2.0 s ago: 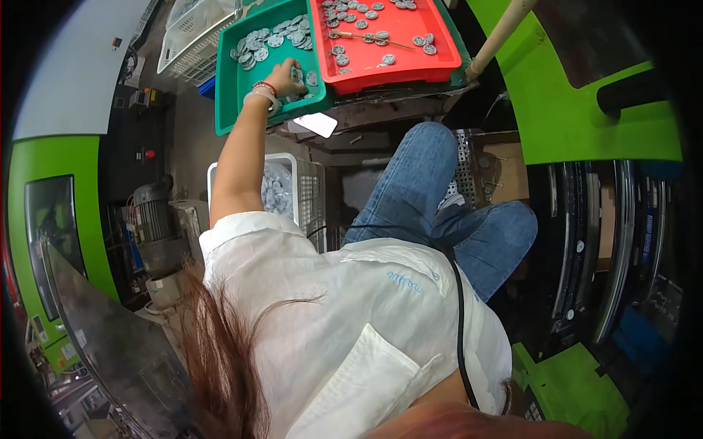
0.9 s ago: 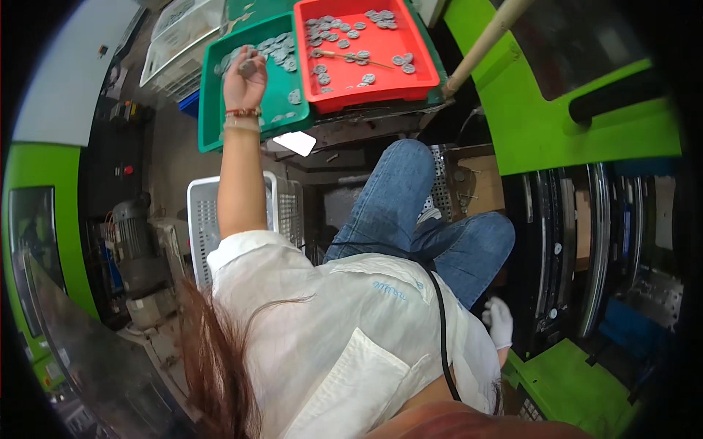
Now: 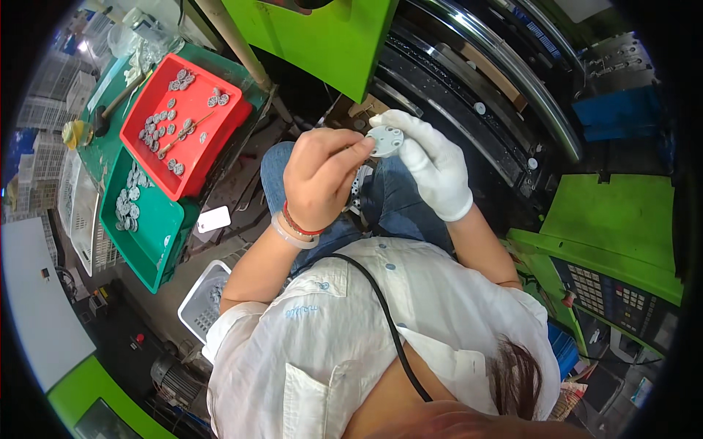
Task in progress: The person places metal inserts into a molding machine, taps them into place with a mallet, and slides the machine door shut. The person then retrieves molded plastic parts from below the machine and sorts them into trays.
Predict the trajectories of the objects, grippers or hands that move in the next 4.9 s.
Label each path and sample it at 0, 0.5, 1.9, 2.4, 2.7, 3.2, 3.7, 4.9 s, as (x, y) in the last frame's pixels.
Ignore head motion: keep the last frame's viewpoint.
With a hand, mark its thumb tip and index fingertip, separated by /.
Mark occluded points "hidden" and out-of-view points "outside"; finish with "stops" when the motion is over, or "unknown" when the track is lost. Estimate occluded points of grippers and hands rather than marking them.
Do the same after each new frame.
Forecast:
round metal insert with holes: (384, 140) (394, 143) outside outside outside outside outside hidden
round metal insert with holes: hidden (356, 174) (292, 143) (298, 139) (299, 138) (299, 138) (296, 139) (305, 138)
left hand: (362, 157)/(369, 143) (363, 146)/(372, 136) (291, 125)/(295, 125) (297, 120)/(301, 119) (299, 120)/(303, 119) (298, 121)/(302, 119) (295, 121)/(298, 120) (304, 120)/(307, 119)
right hand: (396, 150)/(387, 116) (394, 175)/(397, 110) outside outside outside outside outside outside

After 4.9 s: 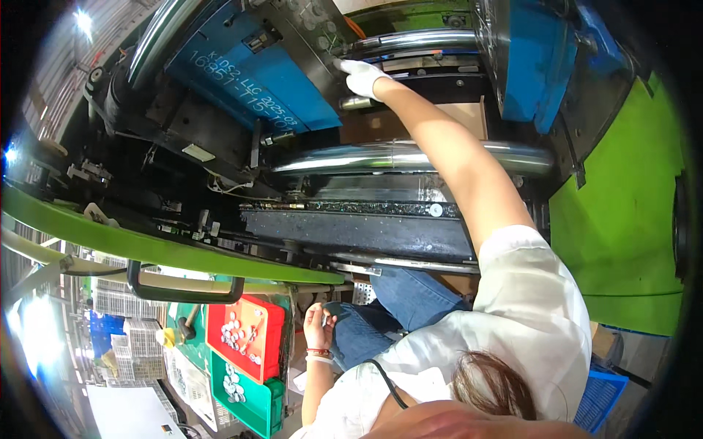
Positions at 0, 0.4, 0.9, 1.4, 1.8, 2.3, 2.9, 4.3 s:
round metal insert with holes: (326, 319) (328, 321) (317, 299) (296, 252) (300, 258) (298, 241) (309, 128) (351, 49)
left hand: (318, 307)/(320, 305) (320, 307)/(322, 305) (302, 303)/(306, 262) (306, 265)/(278, 248) (302, 270)/(291, 265) (291, 261)/(286, 246) (330, 288)/(317, 262) (320, 307)/(319, 305)
right hand: (352, 78)/(339, 67) (347, 73)/(338, 60) (290, 202)/(291, 198) (302, 252)/(309, 247) (313, 275)/(286, 242) (315, 255)/(285, 222) (316, 140)/(308, 118) (350, 51)/(350, 44)

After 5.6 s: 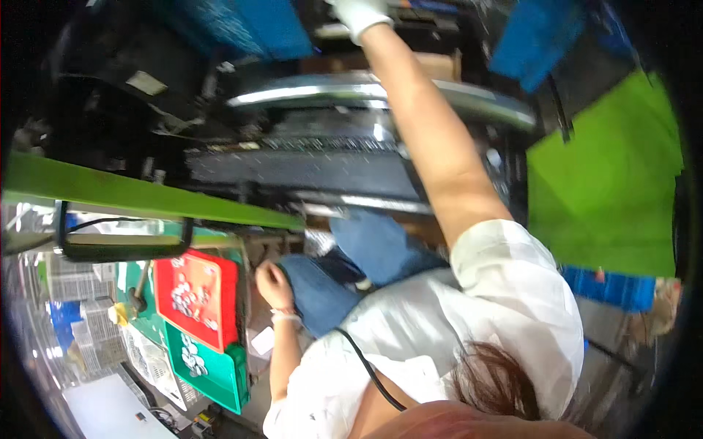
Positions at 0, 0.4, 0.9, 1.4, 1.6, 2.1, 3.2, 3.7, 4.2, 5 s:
blue and yellow mallet: hidden (542, 298) (542, 298) (535, 307) (534, 306) (475, 317) outside outside outside outside
left hand: (278, 258)/(276, 255) (270, 285)/(269, 281) (263, 283)/(260, 279) (271, 274)/(267, 270) (268, 276)/(265, 271) (276, 283)/(274, 280) stops
right hand: outside (410, 235)/(406, 230) (518, 298)/(520, 301) (502, 319)/(504, 326) (503, 314)/(504, 320) (497, 307)/(497, 303) outside/(309, 2) (309, 6)/(315, 11) outside outside

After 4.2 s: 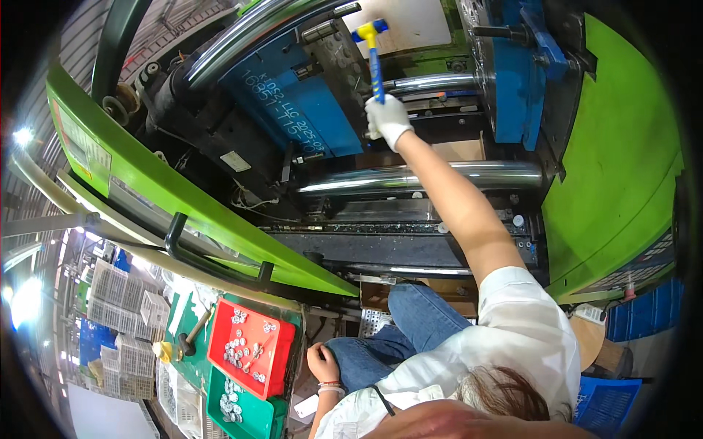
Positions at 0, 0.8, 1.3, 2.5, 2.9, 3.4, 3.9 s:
blue and yellow mallet: (376, 72) (365, 63) (375, 63) (401, 85) (413, 84) (385, 94) (385, 72)
right hand: (367, 105)/(369, 108) (356, 94)/(360, 92) (366, 90)/(371, 91) (369, 111)/(372, 113) (380, 107)/(375, 116) (363, 129)/(365, 128) (364, 96)/(367, 100)

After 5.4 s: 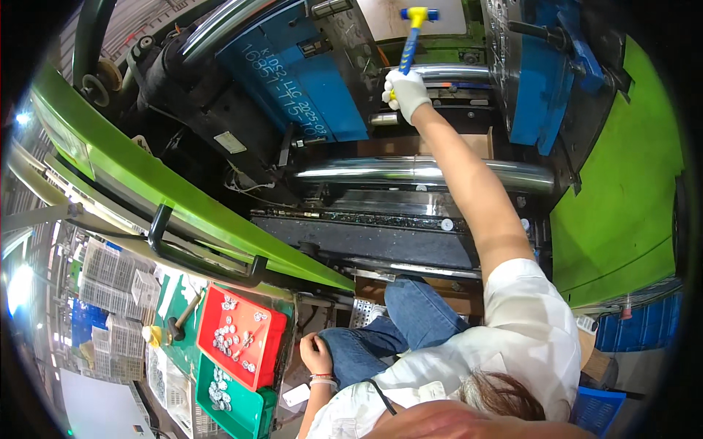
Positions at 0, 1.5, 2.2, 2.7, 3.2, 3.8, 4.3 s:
blue and yellow mallet: (409, 52) (418, 87) (409, 91) (429, 67) (433, 71) (384, 80) (405, 81)
right hand: (385, 78)/(386, 79) (384, 109)/(384, 111) (386, 118)/(386, 120) (397, 87)/(395, 91) (401, 84)/(400, 89) (370, 104)/(372, 107) (387, 100)/(388, 102)

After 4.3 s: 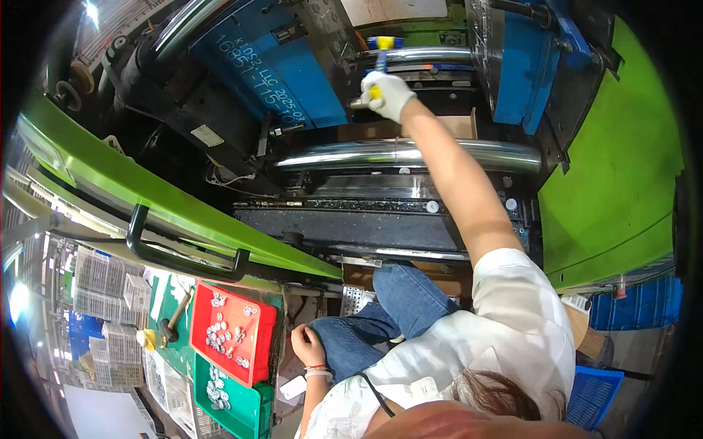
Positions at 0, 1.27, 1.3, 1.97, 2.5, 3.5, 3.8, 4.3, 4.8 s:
green sliding machine door: (145, 203) (145, 203) (145, 203) (145, 203) (145, 203) (145, 203) (150, 205) (209, 215) (350, 197)
blue and yellow mallet: (381, 64) (352, 31) (357, 30) (424, 70) (411, 65) (398, 113) (434, 226) (523, 322) (547, 330)
left hand: (307, 329)/(306, 327) (307, 328)/(306, 326) (307, 328)/(306, 326) (307, 329)/(306, 327) (307, 330)/(306, 328) (291, 316)/(279, 311) (205, 241)/(201, 236) (224, 238)/(226, 243) (480, 299)/(462, 280)
right hand: (363, 83)/(364, 85) (333, 61)/(337, 63) (338, 56)/(342, 59) (383, 85)/(381, 91) (374, 80)/(372, 86) (383, 172)/(389, 160) (419, 232)/(423, 224) (519, 331)/(522, 324) (546, 336)/(549, 333)

